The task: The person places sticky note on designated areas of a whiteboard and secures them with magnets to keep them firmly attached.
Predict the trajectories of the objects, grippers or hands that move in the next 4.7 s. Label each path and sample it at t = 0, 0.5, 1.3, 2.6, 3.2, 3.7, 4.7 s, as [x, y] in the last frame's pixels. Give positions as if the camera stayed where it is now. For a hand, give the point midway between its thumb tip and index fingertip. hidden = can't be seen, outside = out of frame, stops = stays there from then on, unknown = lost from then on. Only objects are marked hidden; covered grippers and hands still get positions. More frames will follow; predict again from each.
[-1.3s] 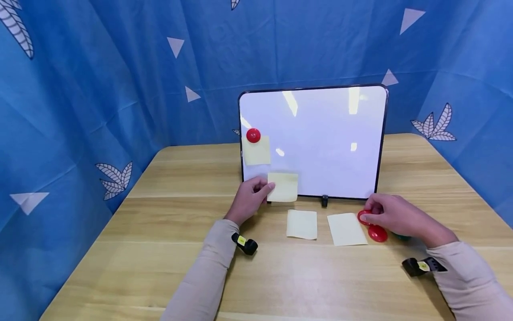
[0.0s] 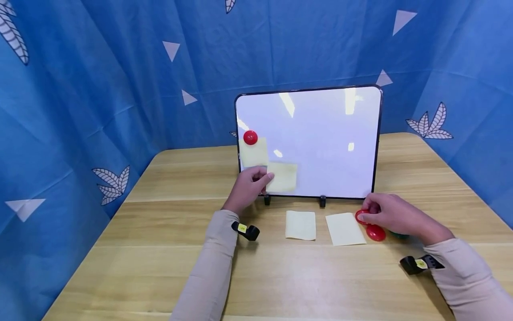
pale yellow sticky note: [281, 177] [284, 171] [283, 164] [279, 151] [280, 148] stops
left hand: [268, 179] [270, 172] [272, 163] [266, 150] [266, 147] [266, 146] [271, 149]

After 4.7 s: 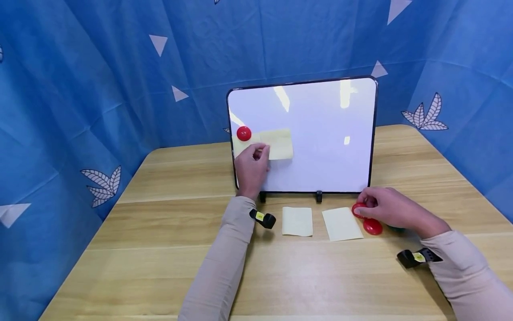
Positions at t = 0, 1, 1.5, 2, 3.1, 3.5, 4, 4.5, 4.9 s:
round red magnet: [360, 210] [358, 205] [355, 200] [349, 200] [322, 172] [316, 165] [303, 158] [300, 153] [296, 147]
right hand: [353, 211] [355, 206] [353, 202] [349, 204] [324, 176] [316, 167] [304, 158] [300, 153] [296, 147]

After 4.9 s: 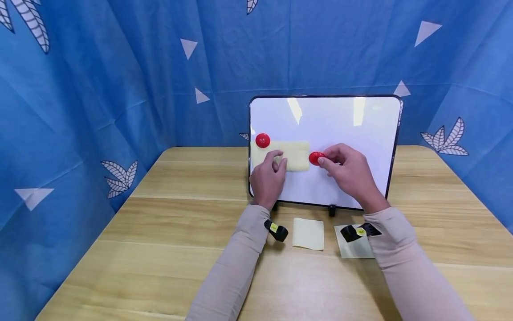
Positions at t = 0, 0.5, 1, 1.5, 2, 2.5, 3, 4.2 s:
round red magnet: [317, 158] [309, 151] [304, 145] [301, 144] [298, 146] [299, 145] [297, 143] [295, 144]
right hand: [317, 157] [308, 151] [304, 145] [302, 145] stops

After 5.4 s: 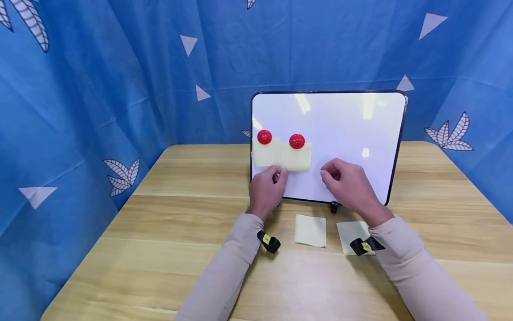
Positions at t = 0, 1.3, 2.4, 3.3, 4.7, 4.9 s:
round green magnet: [412, 244] [412, 244] [412, 244] [415, 242] [397, 224] [396, 224]
left hand: [282, 174] [304, 223] [300, 222] stops
right hand: [320, 173] [349, 204] [397, 225] [415, 239] [395, 226] [393, 225]

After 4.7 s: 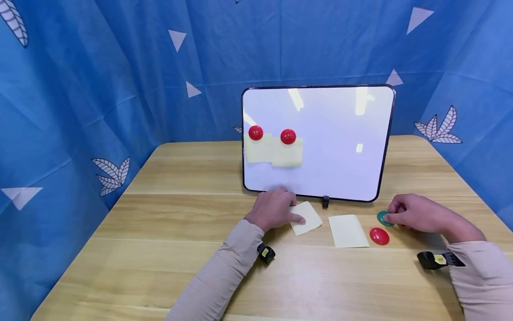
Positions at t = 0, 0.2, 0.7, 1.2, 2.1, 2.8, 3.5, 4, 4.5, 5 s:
pale yellow sticky note: [305, 218] [304, 218] [302, 215] [303, 214] [305, 213] [307, 215] [307, 208] [308, 203] [309, 198] [308, 194]
round green magnet: [386, 218] [385, 217] [383, 216] [382, 214] [382, 212] [381, 211] [376, 211] stops
left hand: [296, 215] [293, 214] [293, 215] [295, 210] [297, 206] [303, 203] [300, 198] [298, 194] [298, 193] [295, 190]
right hand: [385, 219] [383, 218] [382, 217] [380, 215] [378, 212] [378, 210] stops

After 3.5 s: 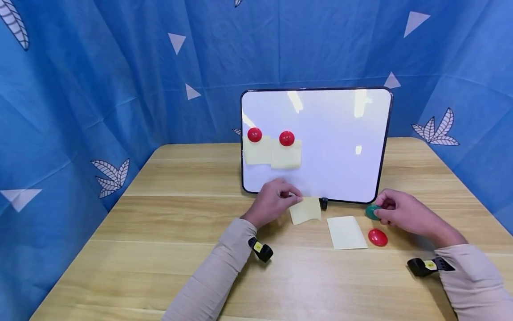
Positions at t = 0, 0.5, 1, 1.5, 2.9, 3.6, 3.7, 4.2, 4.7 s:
pale yellow sticky note: [305, 210] [307, 205] [307, 200] [307, 196] [301, 179] [307, 175] [308, 174] [314, 169] [313, 162]
left hand: [299, 200] [297, 196] [297, 194] [293, 191] [288, 181] [292, 177] [293, 176] [300, 171] [299, 163]

